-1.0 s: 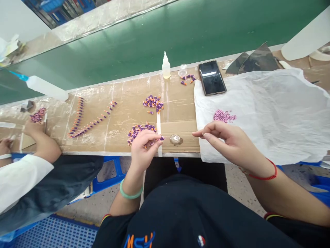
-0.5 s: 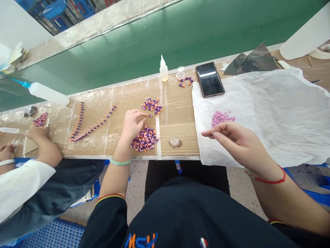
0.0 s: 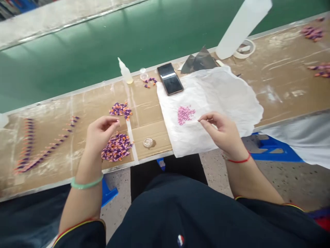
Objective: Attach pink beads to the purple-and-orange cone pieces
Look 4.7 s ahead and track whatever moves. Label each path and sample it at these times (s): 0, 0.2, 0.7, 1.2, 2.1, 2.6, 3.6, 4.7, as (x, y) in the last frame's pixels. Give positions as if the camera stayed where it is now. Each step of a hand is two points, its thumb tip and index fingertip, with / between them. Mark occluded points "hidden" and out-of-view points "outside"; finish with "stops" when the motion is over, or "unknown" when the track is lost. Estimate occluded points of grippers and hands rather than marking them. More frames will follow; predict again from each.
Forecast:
purple-and-orange cone piece: (118, 121) (132, 139) (152, 154) (164, 152) (168, 153) (164, 155) (146, 161) (138, 167)
small pink bead: hidden hidden hidden (184, 126) (169, 151) (166, 154) (146, 140) (143, 166)
left hand: (120, 123)/(119, 122) (132, 139)/(129, 137) (153, 155)/(150, 155) (166, 151)/(165, 157) (169, 153)/(165, 158) (164, 155)/(162, 159) (148, 160)/(147, 162) (138, 174)/(138, 167)
right hand: (202, 122)/(201, 123) (195, 126)/(194, 128) (188, 122)/(188, 125) (187, 126)/(187, 130) (170, 150)/(174, 155) (168, 153)/(171, 159) (150, 140)/(153, 142) (144, 165)/(148, 168)

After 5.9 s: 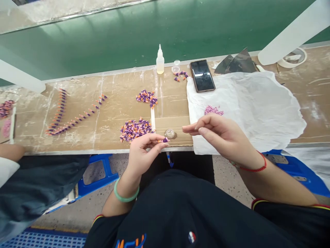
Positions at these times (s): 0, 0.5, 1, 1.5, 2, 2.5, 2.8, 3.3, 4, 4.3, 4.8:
purple-and-orange cone piece: (165, 140) (152, 105) hidden hidden hidden hidden hidden hidden hidden hidden hidden
purple-and-orange cone piece: hidden hidden hidden hidden (159, 123) (172, 138) (193, 143) (207, 152) (206, 158) (203, 159) (201, 153)
small pink bead: hidden hidden hidden hidden hidden hidden (215, 124) (213, 131) (206, 141) (209, 146) (203, 141)
left hand: (166, 142)/(164, 141) (146, 108)/(152, 109) (149, 107)/(150, 109) (146, 108)/(150, 107) (160, 124)/(154, 123) (173, 137)/(168, 140) (199, 140)/(189, 143) (218, 147)/(211, 132) (218, 151)/(206, 145) (215, 151)/(205, 148) (211, 145)/(197, 147)
right hand: (195, 131)/(195, 133) (206, 124)/(207, 128) (226, 120)/(225, 124) (248, 122)/(247, 125) (213, 125)/(211, 126) (209, 122)/(207, 126) (214, 124)/(215, 128) (217, 131)/(216, 135) (213, 142)/(206, 147) (212, 146)/(210, 152) (203, 144)/(202, 147)

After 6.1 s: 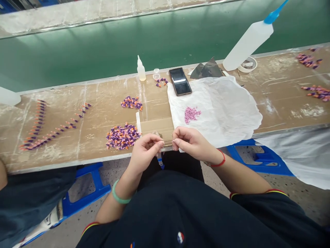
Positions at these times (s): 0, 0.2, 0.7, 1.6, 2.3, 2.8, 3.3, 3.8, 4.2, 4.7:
purple-and-orange cone piece: (163, 143) (156, 146) (153, 147) (151, 145) (156, 149) (156, 148) (155, 151) (138, 136) (127, 106) hidden
small pink bead: (173, 141) (165, 136) (155, 131) (154, 145) (159, 149) (158, 150) (156, 150) hidden hidden hidden
left hand: (166, 142)/(162, 145) (158, 146)/(155, 147) (155, 148)/(154, 148) (153, 150)/(151, 147) (158, 153)/(155, 152) (157, 153)/(154, 152) (155, 153)/(156, 154) (141, 139)/(142, 142) (125, 109)/(128, 109) (129, 108)/(132, 107)
right hand: (174, 142)/(176, 145) (168, 138)/(170, 140) (158, 132)/(161, 134) (153, 144)/(158, 146) (162, 149)/(164, 152) (162, 149)/(163, 153) (169, 149)/(163, 149) (186, 132)/(183, 132) (190, 127)/(189, 127) (206, 122)/(205, 122)

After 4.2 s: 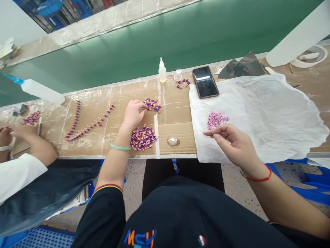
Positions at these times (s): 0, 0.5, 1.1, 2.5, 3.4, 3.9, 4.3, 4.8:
purple-and-orange cone piece: hidden hidden (161, 145) (185, 158) (190, 160) (196, 166) (195, 163) (185, 165)
small pink bead: hidden hidden hidden (215, 131) (208, 136) (202, 150) (196, 153) (185, 156)
left hand: (144, 110)/(147, 111) (147, 110)/(151, 109) (162, 144)/(157, 146) (189, 155)/(183, 160) (192, 157)/(193, 148) (198, 160)/(201, 150) (199, 159)/(197, 156) (191, 160)/(185, 160)
right hand: (214, 136)/(213, 136) (236, 132)/(235, 132) (215, 131)/(214, 133) (217, 133)/(216, 137) (209, 135)/(209, 139) (203, 149)/(209, 155) (201, 152)/(197, 159) (187, 159)/(188, 161)

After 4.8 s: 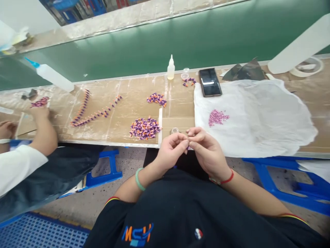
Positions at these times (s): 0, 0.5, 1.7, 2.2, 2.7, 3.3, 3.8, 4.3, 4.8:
purple-and-orange cone piece: (188, 147) (190, 147) (190, 144) (179, 140) (174, 144) (169, 137) (173, 137) (177, 137) (183, 137)
small pink bead: (189, 140) (192, 144) (191, 142) (188, 137) (177, 125) (176, 128) (176, 138) (180, 138) (185, 139)
left hand: (195, 141)/(188, 145) (193, 144)/(188, 148) (187, 143)/(186, 150) (177, 137)/(178, 139) (174, 145)/(174, 147) (172, 139)/(168, 140) (175, 140)/(170, 139) (180, 141)/(175, 141) (185, 140)/(179, 139)
right hand: (190, 143)/(191, 145) (196, 144)/(197, 149) (192, 144)/(193, 146) (190, 136)/(192, 141) (183, 129)/(185, 129) (178, 130)/(181, 130) (178, 138)/(181, 140) (181, 140)/(183, 142) (187, 140)/(188, 143)

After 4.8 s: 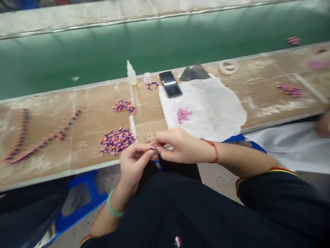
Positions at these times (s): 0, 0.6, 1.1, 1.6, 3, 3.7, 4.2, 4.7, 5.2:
purple-and-orange cone piece: (153, 148) (152, 150) (131, 143) (112, 110) hidden hidden hidden hidden hidden
purple-and-orange cone piece: hidden hidden hidden hidden (117, 111) (162, 138) (177, 137) (176, 137) (171, 137)
small pink bead: hidden hidden hidden hidden hidden (180, 126) (179, 133) (178, 135) (175, 134)
left hand: (155, 151)/(150, 150) (155, 154)/(149, 151) (132, 145)/(131, 145) (111, 112)/(112, 112) (120, 115)/(119, 112) (166, 137)/(157, 140) (180, 136)/(178, 141) (179, 136)/(176, 141) (171, 135)/(170, 141)
right hand: (157, 149)/(160, 153) (158, 148)/(160, 154) (164, 138)/(162, 140) (180, 122)/(180, 125) (181, 124)/(181, 127) (182, 126)/(182, 129) (181, 133)/(179, 140) (181, 134)/(179, 142) (179, 134)/(178, 139)

